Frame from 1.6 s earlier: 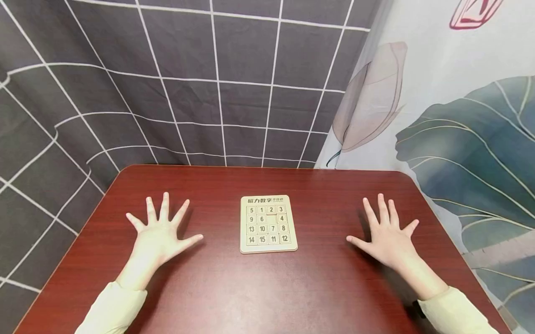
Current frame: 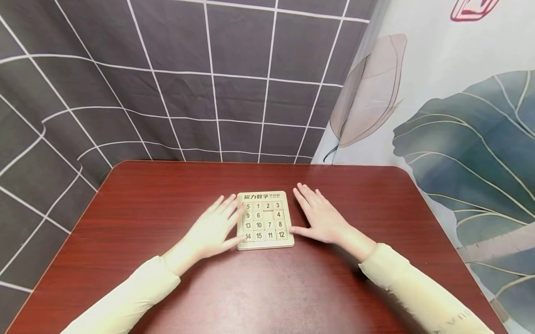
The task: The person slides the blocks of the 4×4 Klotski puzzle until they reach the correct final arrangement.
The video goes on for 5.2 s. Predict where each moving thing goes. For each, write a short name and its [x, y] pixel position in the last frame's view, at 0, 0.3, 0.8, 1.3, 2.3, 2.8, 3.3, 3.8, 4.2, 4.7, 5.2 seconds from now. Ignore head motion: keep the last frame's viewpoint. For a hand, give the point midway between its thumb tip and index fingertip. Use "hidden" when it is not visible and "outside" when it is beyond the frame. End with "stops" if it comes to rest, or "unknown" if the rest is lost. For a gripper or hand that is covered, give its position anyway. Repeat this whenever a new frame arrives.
number 11 tile: [270, 235] [270, 235] [270, 235] [270, 235] [270, 235] [270, 234] [270, 233] [270, 224] stops
number 12 tile: [282, 235] [282, 235] [282, 235] [282, 235] [282, 235] [282, 235] [282, 235] [282, 235] [281, 235] [273, 235] [270, 235]
left hand: [248, 223] [259, 231] [267, 238] [267, 237] [267, 241] [268, 249] [268, 247] [269, 238] [278, 252] [272, 251] [272, 242]
right hand: [296, 209] [287, 215] [285, 220] stops

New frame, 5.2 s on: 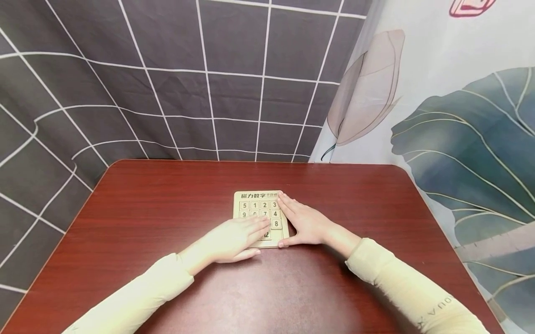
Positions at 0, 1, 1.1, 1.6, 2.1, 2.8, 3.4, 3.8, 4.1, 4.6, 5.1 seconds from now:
number 8 tile: [277, 224] [276, 233] stops
left hand: [268, 242] [276, 245] [276, 239] [276, 232] [276, 235] [276, 222] [268, 219] [267, 218] [274, 218] [261, 216] [258, 217]

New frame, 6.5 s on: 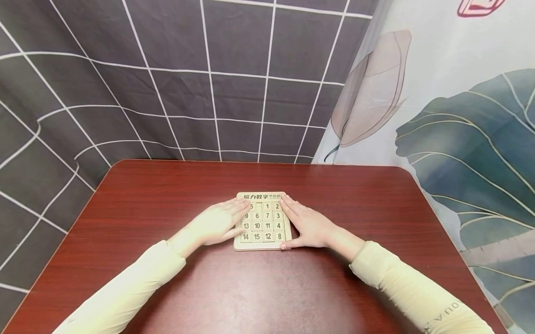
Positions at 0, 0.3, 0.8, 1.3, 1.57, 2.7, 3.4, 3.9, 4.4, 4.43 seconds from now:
number 14 tile: [246, 237] [246, 237] [246, 237] [246, 237] [246, 237] [246, 237] [245, 237] [246, 226] stops
left hand: [250, 219] [256, 220] [245, 229] [246, 223] [246, 223] [245, 231] [241, 255] [244, 246] [253, 254] [254, 255]

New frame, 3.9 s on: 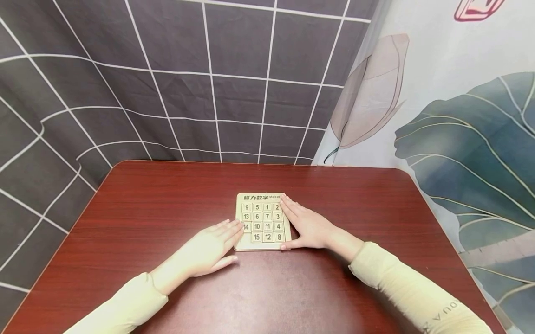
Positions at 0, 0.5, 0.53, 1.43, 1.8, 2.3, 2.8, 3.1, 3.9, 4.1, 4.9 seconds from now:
number 8 tile: [279, 237] [279, 237] [279, 237] [279, 237] [279, 237] [279, 237] [279, 237] [279, 238] [268, 237] stops
left hand: [244, 246] [253, 255] [254, 255] [251, 256] [267, 254] [258, 254] [266, 253] [277, 252] [266, 250] [271, 244] [276, 254]

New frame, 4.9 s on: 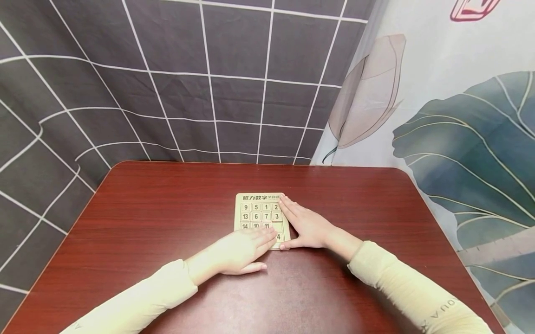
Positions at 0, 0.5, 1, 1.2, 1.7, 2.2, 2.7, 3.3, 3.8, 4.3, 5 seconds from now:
left hand: [274, 253] [275, 233] [276, 234] [276, 240] [275, 221] [275, 226] [269, 222] [270, 220] [268, 219] [254, 221] [263, 221]

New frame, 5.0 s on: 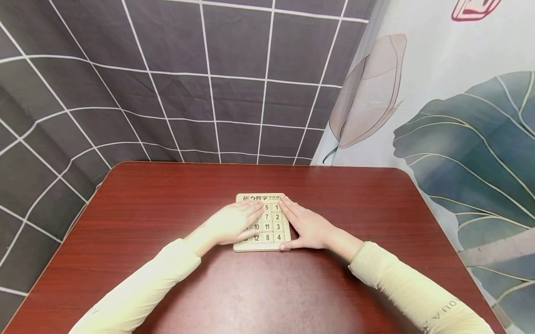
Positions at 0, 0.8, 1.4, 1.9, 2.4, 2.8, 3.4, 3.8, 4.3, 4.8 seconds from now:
left hand: [263, 221] [244, 221] [253, 222] [243, 233] [245, 225] [245, 227] [243, 239] [244, 232] [244, 250] [244, 251]

